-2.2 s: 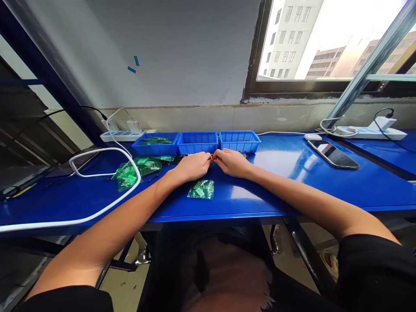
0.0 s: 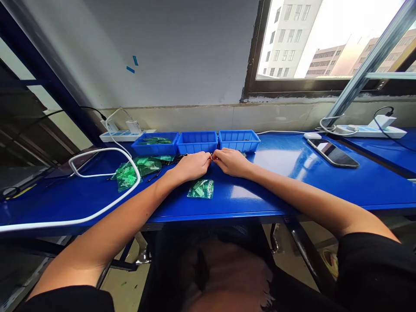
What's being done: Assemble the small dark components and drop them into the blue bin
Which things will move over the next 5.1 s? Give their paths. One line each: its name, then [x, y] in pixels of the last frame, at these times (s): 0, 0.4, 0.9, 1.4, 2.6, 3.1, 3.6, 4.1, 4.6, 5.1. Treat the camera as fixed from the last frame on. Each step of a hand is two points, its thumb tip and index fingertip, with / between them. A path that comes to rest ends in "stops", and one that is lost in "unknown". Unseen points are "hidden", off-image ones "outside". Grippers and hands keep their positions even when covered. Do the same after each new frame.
small dark component: [211, 158] [213, 157] [211, 157] [212, 157] [212, 157] [212, 157] [212, 157] [233, 135] hidden hidden
left hand: [210, 160]/[209, 164] [211, 162]/[210, 164] [210, 161]/[208, 163] [210, 160]/[209, 163] [211, 161]/[211, 163] [213, 166]/[211, 164] [213, 167]/[210, 166] stops
right hand: [214, 160]/[214, 162] [214, 160]/[215, 162] [214, 161]/[213, 160] [215, 160]/[214, 162] [215, 161]/[213, 161] [214, 161]/[213, 161] [213, 159]/[213, 160] [236, 134]/[234, 137] [240, 136]/[240, 138] [233, 144]/[239, 146]

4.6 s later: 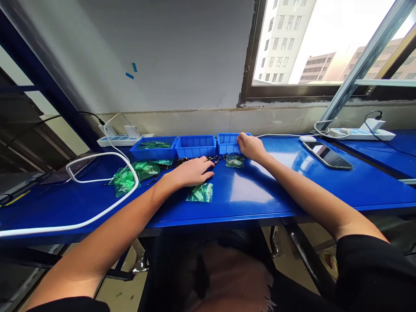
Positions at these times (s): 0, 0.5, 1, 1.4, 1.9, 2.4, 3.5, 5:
left hand: [213, 173]/[214, 167] [212, 174]/[214, 167] [212, 174]/[214, 167] [212, 173]/[213, 167] [212, 175]/[213, 168] [195, 159]/[196, 164] [206, 176]/[204, 177] [208, 176]/[204, 178]
right hand: [238, 140]/[237, 142] [231, 148]/[236, 150] [231, 151]/[236, 149] [231, 151]/[236, 149] [231, 143]/[229, 142] [210, 172]/[207, 170] [211, 172]/[209, 170] [211, 171]/[210, 171]

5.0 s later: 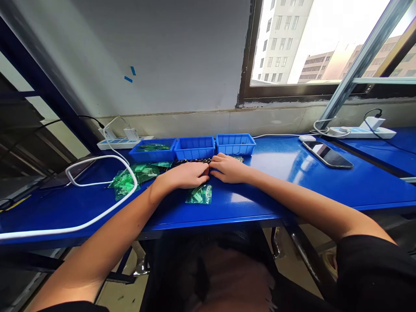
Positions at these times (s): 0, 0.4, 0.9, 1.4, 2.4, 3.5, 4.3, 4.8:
left hand: [207, 178]/[203, 180] [206, 164]/[204, 166] [210, 166]/[207, 171] [208, 167]/[206, 171] [217, 153]/[209, 169] [216, 160]/[210, 171] [212, 158]/[206, 169] [214, 164]/[209, 170]
right hand: [211, 173]/[210, 172] [206, 175]/[208, 170] [210, 172]/[212, 172] [211, 167]/[214, 168] [211, 162]/[210, 163] [212, 165]/[212, 164] [214, 161]/[209, 162] [213, 161]/[209, 161]

